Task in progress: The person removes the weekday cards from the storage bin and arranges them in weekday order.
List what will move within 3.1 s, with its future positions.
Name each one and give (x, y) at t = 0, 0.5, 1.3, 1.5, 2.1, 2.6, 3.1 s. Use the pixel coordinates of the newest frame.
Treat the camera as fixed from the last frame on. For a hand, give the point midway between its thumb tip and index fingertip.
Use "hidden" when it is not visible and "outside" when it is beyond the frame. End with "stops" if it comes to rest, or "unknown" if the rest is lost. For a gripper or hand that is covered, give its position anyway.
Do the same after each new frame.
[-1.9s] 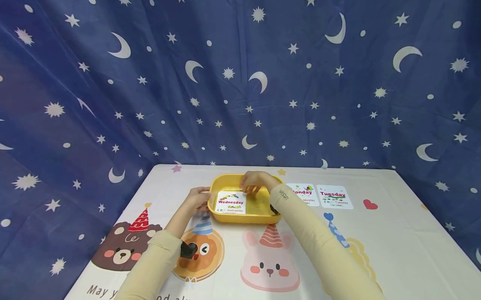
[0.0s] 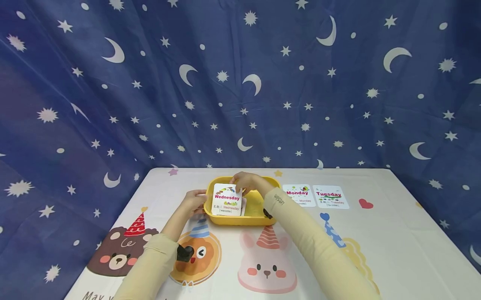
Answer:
Wednesday card: (227, 199) (229, 198) (235, 189) (238, 189) (255, 185) (267, 187) (289, 193)
right hand: (233, 189) (233, 186) (242, 181) (244, 180) (263, 175) (275, 177) (298, 184)

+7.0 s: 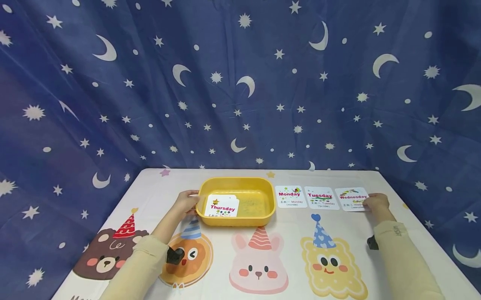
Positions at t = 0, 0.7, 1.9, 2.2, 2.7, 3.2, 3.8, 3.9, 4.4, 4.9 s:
right hand: (367, 200) (365, 201) (368, 199) (363, 192) (326, 174) (287, 169) (247, 181) (243, 182) (231, 188) (233, 192)

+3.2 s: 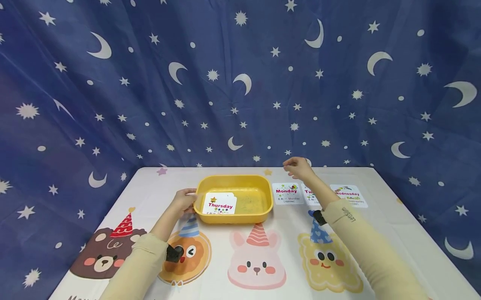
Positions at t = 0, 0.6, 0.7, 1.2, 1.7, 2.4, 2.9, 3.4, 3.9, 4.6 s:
Thursday card: (219, 204) (219, 204) (219, 204) (219, 204) (219, 204) (219, 204) (219, 204) (218, 203) (218, 201) (224, 194)
right hand: (283, 167) (244, 179) (240, 180) (229, 185) (230, 190) (235, 193) (232, 195) (230, 194) (225, 193) (227, 185)

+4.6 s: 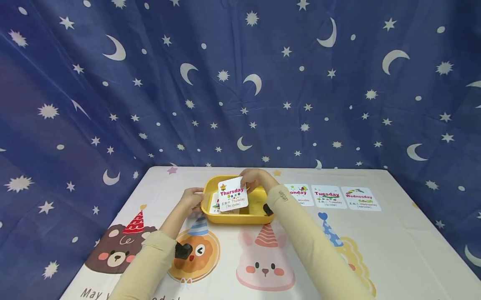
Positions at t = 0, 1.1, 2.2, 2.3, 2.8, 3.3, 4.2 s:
Thursday card: (233, 194) (268, 183) (308, 212) (307, 215) (304, 221) (305, 222) (306, 218)
right hand: (236, 185) (274, 174) (315, 208) (314, 212) (312, 219) (314, 220) (262, 187)

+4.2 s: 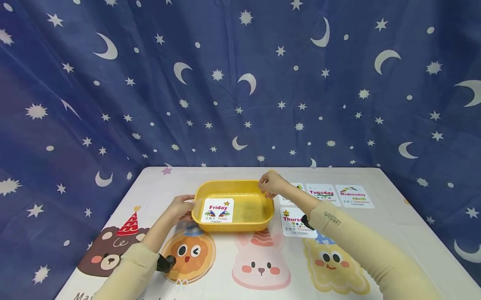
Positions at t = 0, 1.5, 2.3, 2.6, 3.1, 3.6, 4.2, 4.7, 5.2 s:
Friday card: (218, 210) (218, 210) (216, 209) (215, 206) (225, 200) (231, 196) (250, 187) (276, 188) (304, 200)
right hand: (258, 186) (230, 198) (224, 204) (223, 201) (229, 192) (235, 187) (256, 179) (283, 181) (311, 193)

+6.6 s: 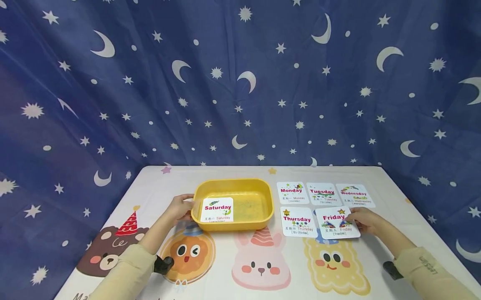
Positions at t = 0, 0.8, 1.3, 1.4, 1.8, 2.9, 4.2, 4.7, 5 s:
right hand: (344, 218) (345, 219) (343, 216) (343, 216) (342, 209) (282, 186) (236, 187) (229, 190) (230, 194)

